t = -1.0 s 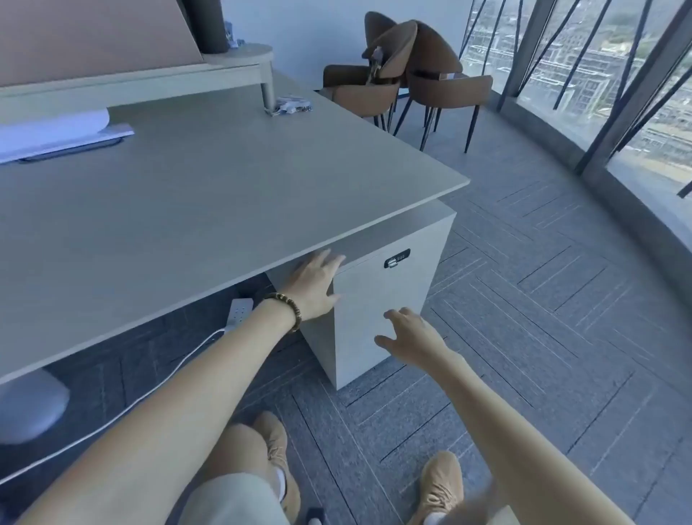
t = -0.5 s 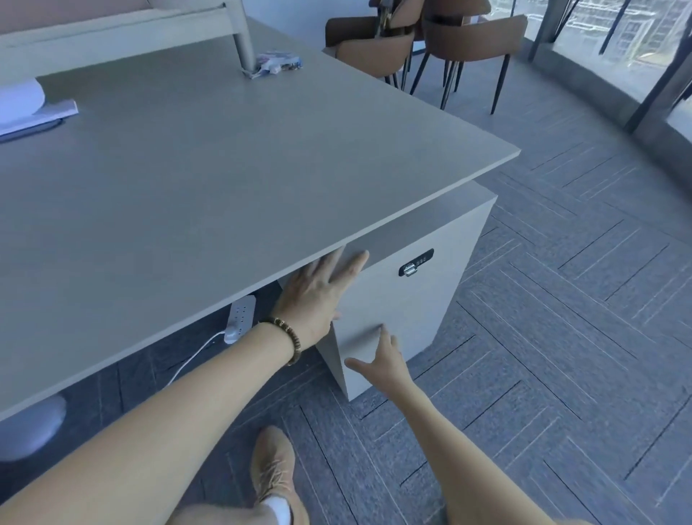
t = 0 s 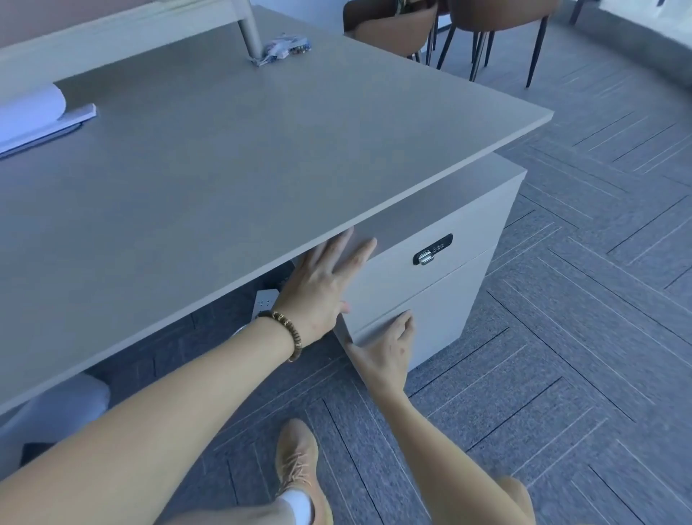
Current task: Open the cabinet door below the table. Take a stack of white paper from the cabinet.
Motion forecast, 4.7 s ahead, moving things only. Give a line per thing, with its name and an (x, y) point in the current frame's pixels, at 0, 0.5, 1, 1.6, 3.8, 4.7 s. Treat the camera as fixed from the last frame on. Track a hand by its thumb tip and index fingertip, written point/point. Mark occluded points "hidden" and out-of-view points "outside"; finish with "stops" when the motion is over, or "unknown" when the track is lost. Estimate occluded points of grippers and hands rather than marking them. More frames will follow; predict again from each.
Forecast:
gray cabinet door: (422, 319) (453, 341) (499, 357) (532, 336) (586, 349) (586, 349)
stack of white paper: hidden (401, 354) (401, 354) (401, 354) (406, 351) (420, 365)
left hand: (345, 305)/(368, 238) (342, 314)/(364, 234) (352, 327)/(361, 240) (389, 324)/(367, 248) (404, 379)/(380, 385) (414, 387)/(398, 373)
right hand: (340, 329)/(407, 308) (410, 407)/(452, 353) (571, 451)/(555, 411) (559, 413)/(574, 369) (449, 370)/(447, 366) (449, 363)/(452, 363)

